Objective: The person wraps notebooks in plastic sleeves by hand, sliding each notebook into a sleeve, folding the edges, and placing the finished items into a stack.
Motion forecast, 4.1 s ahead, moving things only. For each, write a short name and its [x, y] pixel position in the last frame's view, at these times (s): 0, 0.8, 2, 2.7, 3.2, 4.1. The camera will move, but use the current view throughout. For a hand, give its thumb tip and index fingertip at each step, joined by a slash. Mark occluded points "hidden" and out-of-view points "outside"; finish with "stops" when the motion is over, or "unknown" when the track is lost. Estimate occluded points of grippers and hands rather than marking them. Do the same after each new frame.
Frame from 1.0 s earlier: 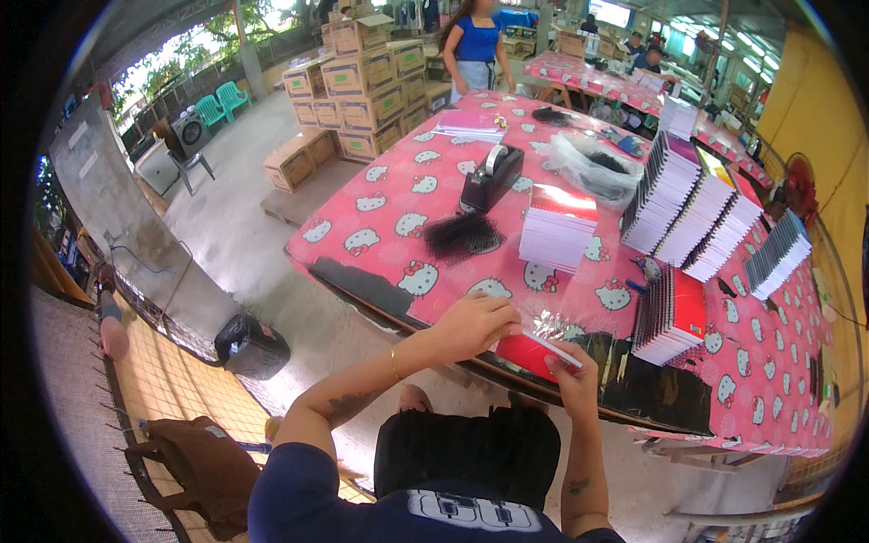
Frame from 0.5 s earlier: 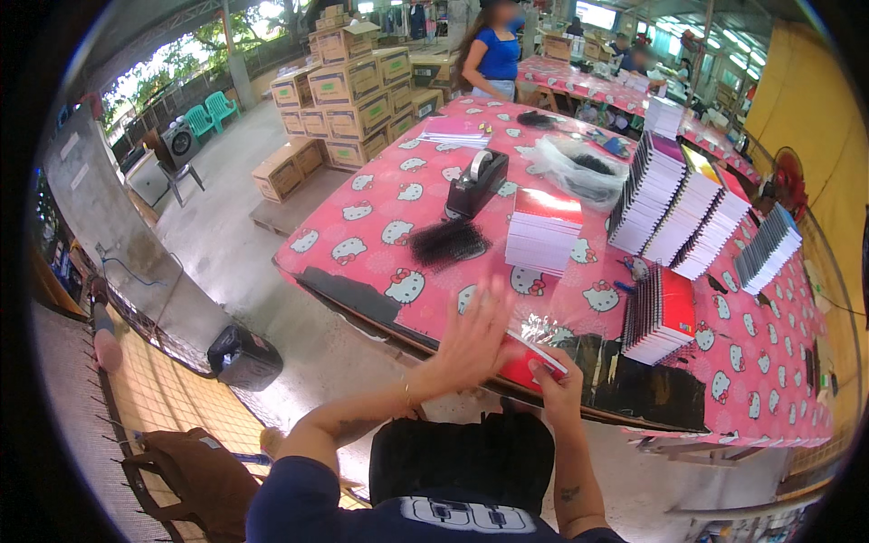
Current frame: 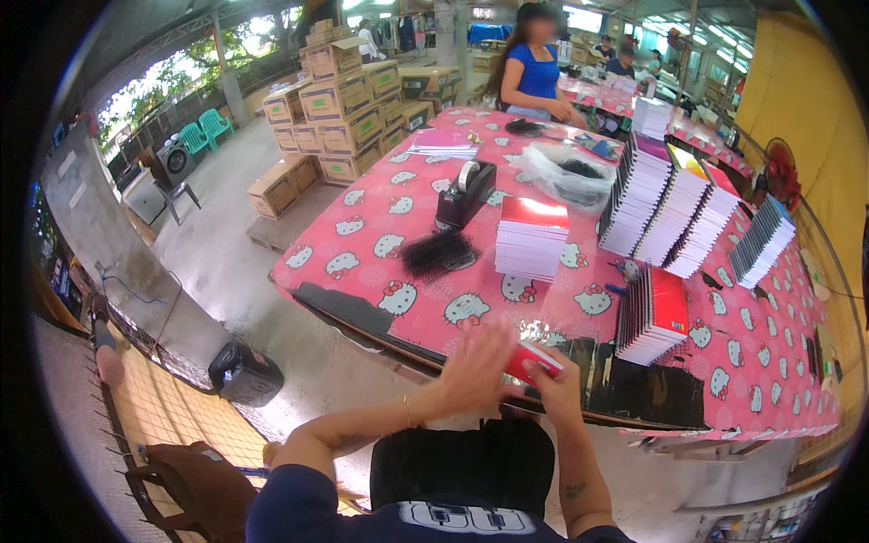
red spiral notebook: [523, 361] [512, 353] [521, 359] [535, 356] [681, 293] [664, 295]
left hand: [525, 368]/[507, 307] [527, 387]/[522, 332] [527, 353]/[535, 340] [525, 351]/[533, 337] [538, 292]/[546, 283] [439, 309]/[440, 297]
right hand: [529, 359]/[531, 344] [521, 360]/[520, 340] [551, 354]/[548, 349] [554, 343]/[565, 332] [694, 293]/[704, 274] [544, 367]/[545, 356]

